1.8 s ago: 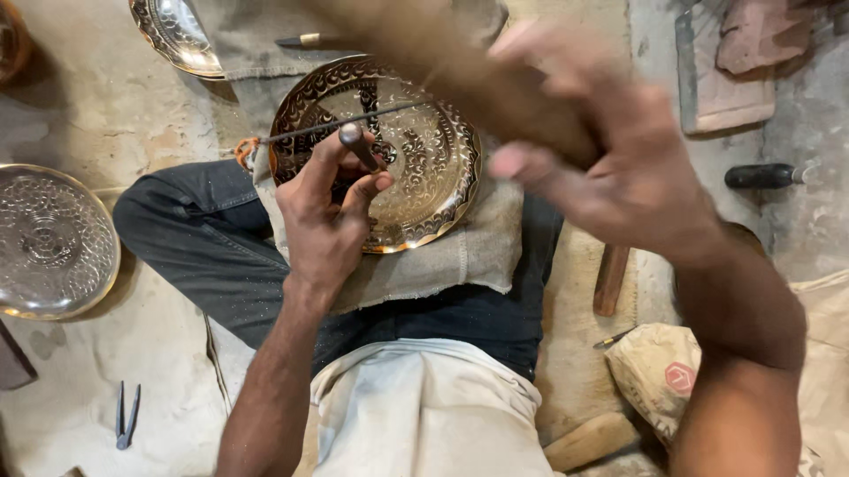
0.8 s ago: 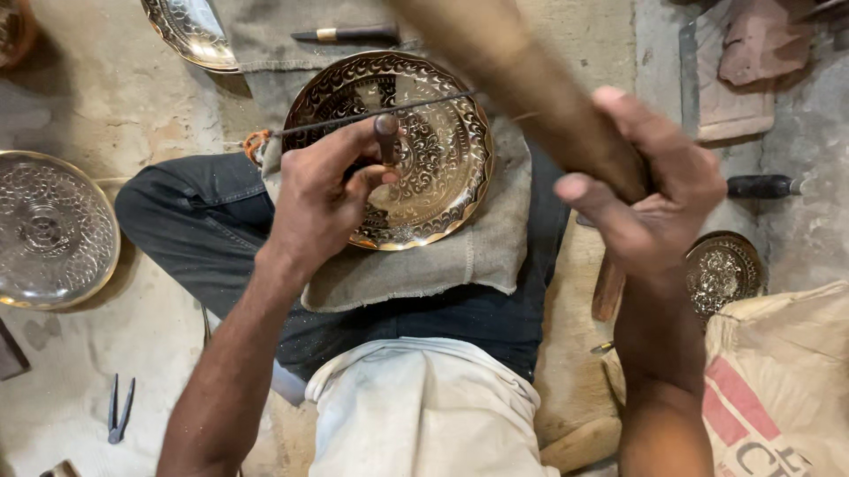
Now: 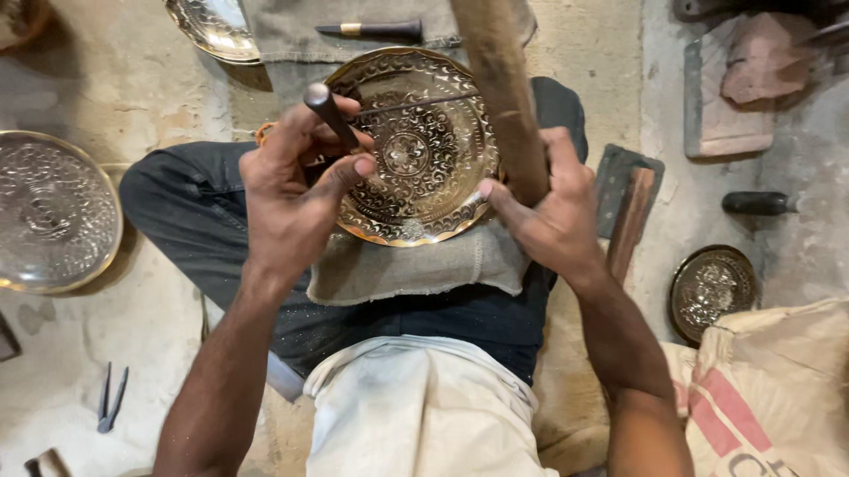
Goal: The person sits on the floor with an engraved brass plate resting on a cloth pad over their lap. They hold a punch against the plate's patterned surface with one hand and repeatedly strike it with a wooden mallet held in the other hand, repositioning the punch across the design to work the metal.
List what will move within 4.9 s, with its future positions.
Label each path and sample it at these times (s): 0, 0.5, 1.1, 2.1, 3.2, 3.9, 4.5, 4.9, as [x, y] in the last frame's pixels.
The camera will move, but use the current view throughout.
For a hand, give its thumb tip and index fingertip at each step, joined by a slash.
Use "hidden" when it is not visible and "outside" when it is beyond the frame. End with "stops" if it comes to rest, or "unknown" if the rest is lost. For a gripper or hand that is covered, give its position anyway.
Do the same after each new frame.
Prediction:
wooden stick mallet: [501, 80] [405, 72] [425, 143] [516, 73] [475, 124] [585, 89] [555, 119] [553, 137]
dark metal punch: [337, 122] [395, 166] [392, 177] [410, 165] [420, 162] [431, 164] [435, 166] [438, 168]
left hand: [370, 158]/[355, 114] [384, 193]/[397, 139] [371, 194]/[389, 145] [378, 192]/[404, 143] [407, 191]/[416, 150] [407, 191]/[428, 142] [396, 188]/[433, 146] [389, 189]/[439, 148]
right hand: [487, 183]/[522, 149] [493, 187]/[524, 118] [524, 212]/[537, 138] [544, 205]/[571, 125] [558, 218]/[573, 157] [566, 237]/[572, 183] [560, 239]/[568, 184] [565, 254]/[569, 203]

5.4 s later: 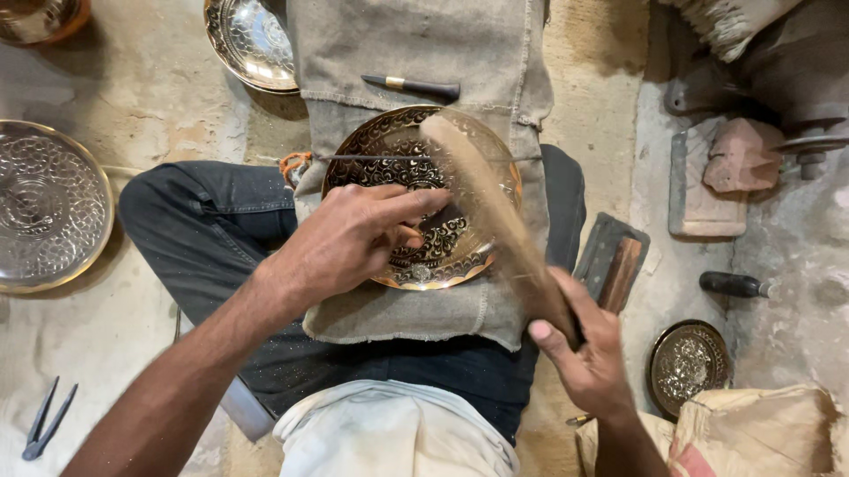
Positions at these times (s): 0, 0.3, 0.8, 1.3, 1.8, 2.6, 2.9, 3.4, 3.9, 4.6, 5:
wooden stick mallet: [499, 225] [557, 211] [549, 232] [508, 220] [515, 186] [414, 91] [429, 150] [453, 178] [471, 167] [469, 130] [490, 128]
dark metal punch: [443, 216] [447, 216] [449, 217] [450, 217] [438, 204] [421, 203] [417, 202] [413, 209] [414, 202] [414, 203] [422, 202]
left hand: [389, 234]/[449, 196] [394, 234]/[450, 195] [411, 238]/[455, 201] [408, 235]/[456, 197] [402, 220]/[448, 182] [420, 232]/[422, 177] [398, 227]/[413, 174] [387, 228]/[410, 171] [388, 225]/[414, 182] [386, 228]/[414, 185] [393, 228]/[416, 174]
right hand: [538, 324]/[555, 275] [551, 318]/[568, 267] [540, 319]/[551, 265] [547, 326]/[557, 273] [529, 299]/[547, 256] [512, 203]/[513, 134] [514, 250]/[532, 173] [546, 239]/[549, 166] [556, 258]/[560, 190] [543, 270]/[552, 202] [551, 255]/[577, 181]

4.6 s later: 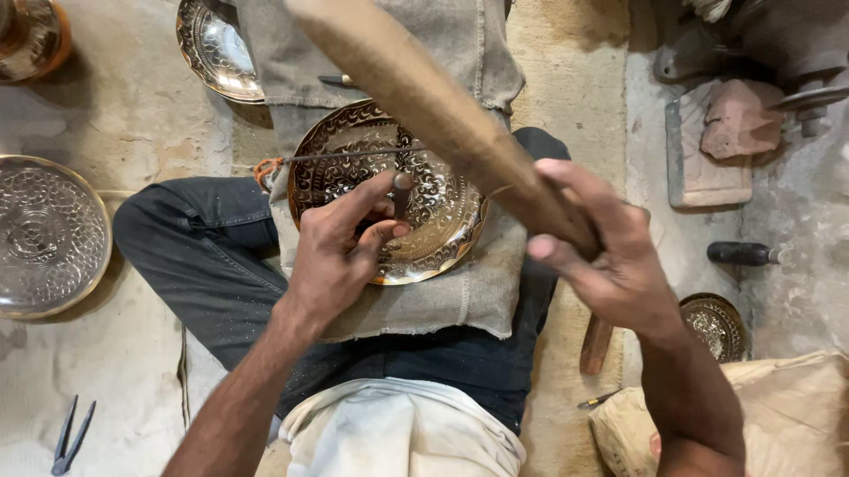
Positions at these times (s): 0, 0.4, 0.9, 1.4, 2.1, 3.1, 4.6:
wooden stick mallet: [444, 119] [464, 115] [504, 140] [467, 161] [509, 124] [542, 87] [507, 63]
dark metal punch: [401, 199] [408, 197] [422, 195] [427, 192] [386, 180] [420, 187] [425, 183]
left hand: [376, 226]/[397, 181] [382, 226]/[398, 169] [390, 226]/[415, 174] [400, 223]/[425, 167] [398, 204]/[399, 156] [400, 212]/[412, 170] [420, 209]/[423, 163]
right hand: [533, 255]/[535, 185] [538, 239]/[557, 160] [544, 243]/[548, 174] [553, 240]/[565, 166] [567, 247]/[602, 169] [564, 212]/[570, 153] [601, 174]/[622, 97]

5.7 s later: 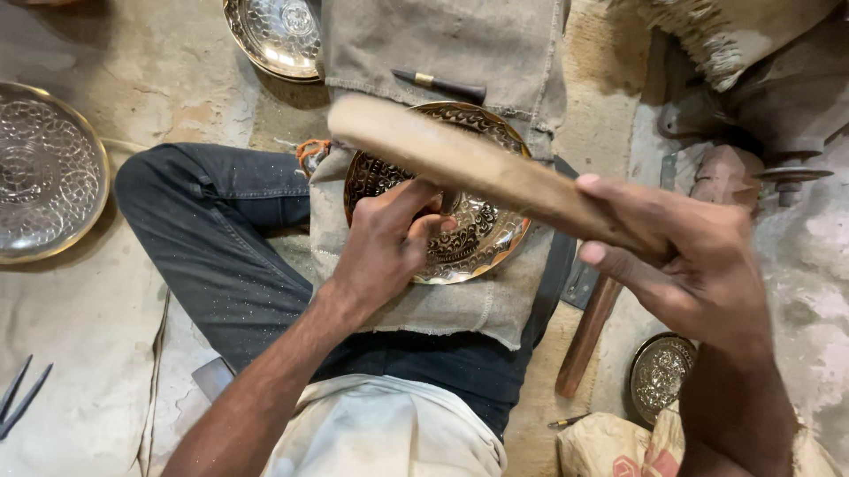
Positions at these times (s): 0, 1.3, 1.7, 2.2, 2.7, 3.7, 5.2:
wooden stick mallet: [497, 175] [458, 157] [458, 157] [449, 153] [454, 137] [488, 125] [482, 87]
dark metal punch: [448, 203] [434, 194] [429, 195] [423, 192] [426, 187] [444, 181] [421, 186]
left hand: [426, 216]/[450, 180] [439, 205]/[440, 164] [426, 205]/[431, 171] [413, 203]/[429, 165] [418, 205]/[431, 164] [426, 204]/[442, 156] [417, 206]/[427, 165]
right hand: [595, 244]/[596, 186] [568, 164]/[561, 151] [574, 177]/[568, 165] [568, 174]/[556, 161] [565, 168]/[562, 157] [579, 172]/[570, 153] [560, 168]/[562, 153]

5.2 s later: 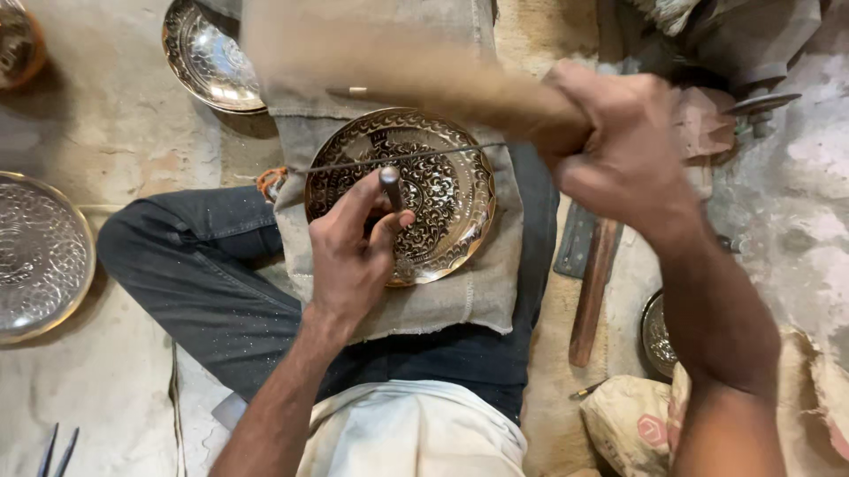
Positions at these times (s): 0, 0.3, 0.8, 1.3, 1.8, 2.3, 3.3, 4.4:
wooden stick mallet: [431, 82] [417, 110] [466, 94] [447, 145] [462, 149] [509, 110] [448, 162] [507, 111]
dark metal punch: [393, 191] [395, 194] [399, 190] [406, 176] [416, 193] [421, 192] [416, 192] [423, 188]
left hand: [394, 211]/[394, 169] [395, 213]/[395, 172] [399, 218]/[401, 168] [400, 207]/[410, 150] [397, 217]/[413, 165] [397, 217]/[411, 167] [398, 211]/[407, 157] [396, 213]/[412, 158]
right hand: [525, 146]/[523, 131] [529, 150]/[525, 139] [481, 191]/[491, 170] [484, 216]/[482, 198] [534, 251]/[555, 168] [553, 237]/[568, 161] [543, 211]/[542, 148] [562, 228]/[578, 153]

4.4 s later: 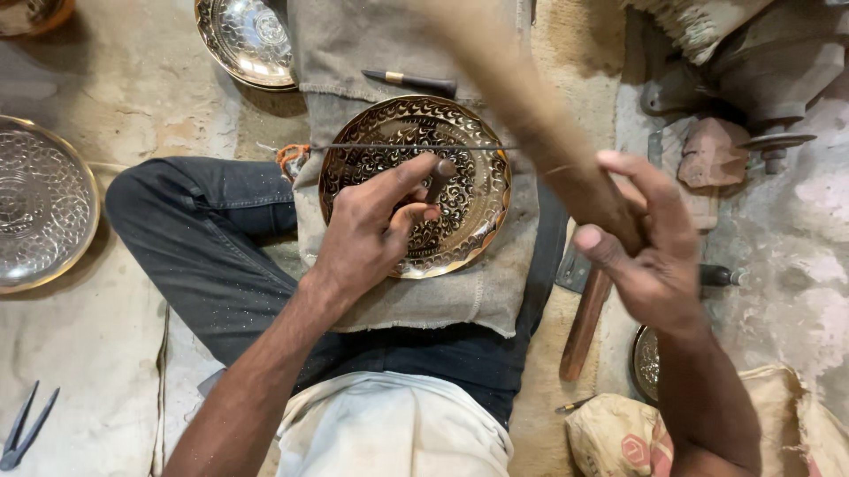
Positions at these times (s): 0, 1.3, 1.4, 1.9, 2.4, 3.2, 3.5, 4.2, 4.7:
wooden stick mallet: [533, 117] [485, 168] [523, 125] [516, 126] [473, 174] [543, 38] [522, 33] [524, 110] [482, 161]
dark metal punch: [438, 184] [440, 187] [446, 183] [445, 185] [436, 194] [308, 141] [318, 137] [408, 192] [435, 202]
left hand: [408, 207]/[431, 153] [404, 211]/[442, 157] [407, 211]/[442, 158] [406, 209]/[441, 159] [396, 214]/[438, 171] [317, 173]/[302, 118] [324, 170]/[311, 110] [427, 226]/[418, 181] [429, 230]/[434, 172]
right hand: [574, 239]/[598, 166] [568, 254]/[583, 187] [586, 240]/[616, 171] [574, 243]/[596, 174] [549, 272]/[564, 210] [509, 149]/[544, 116] [507, 151]/[532, 107] [540, 229]/[566, 184] [546, 261]/[573, 190]

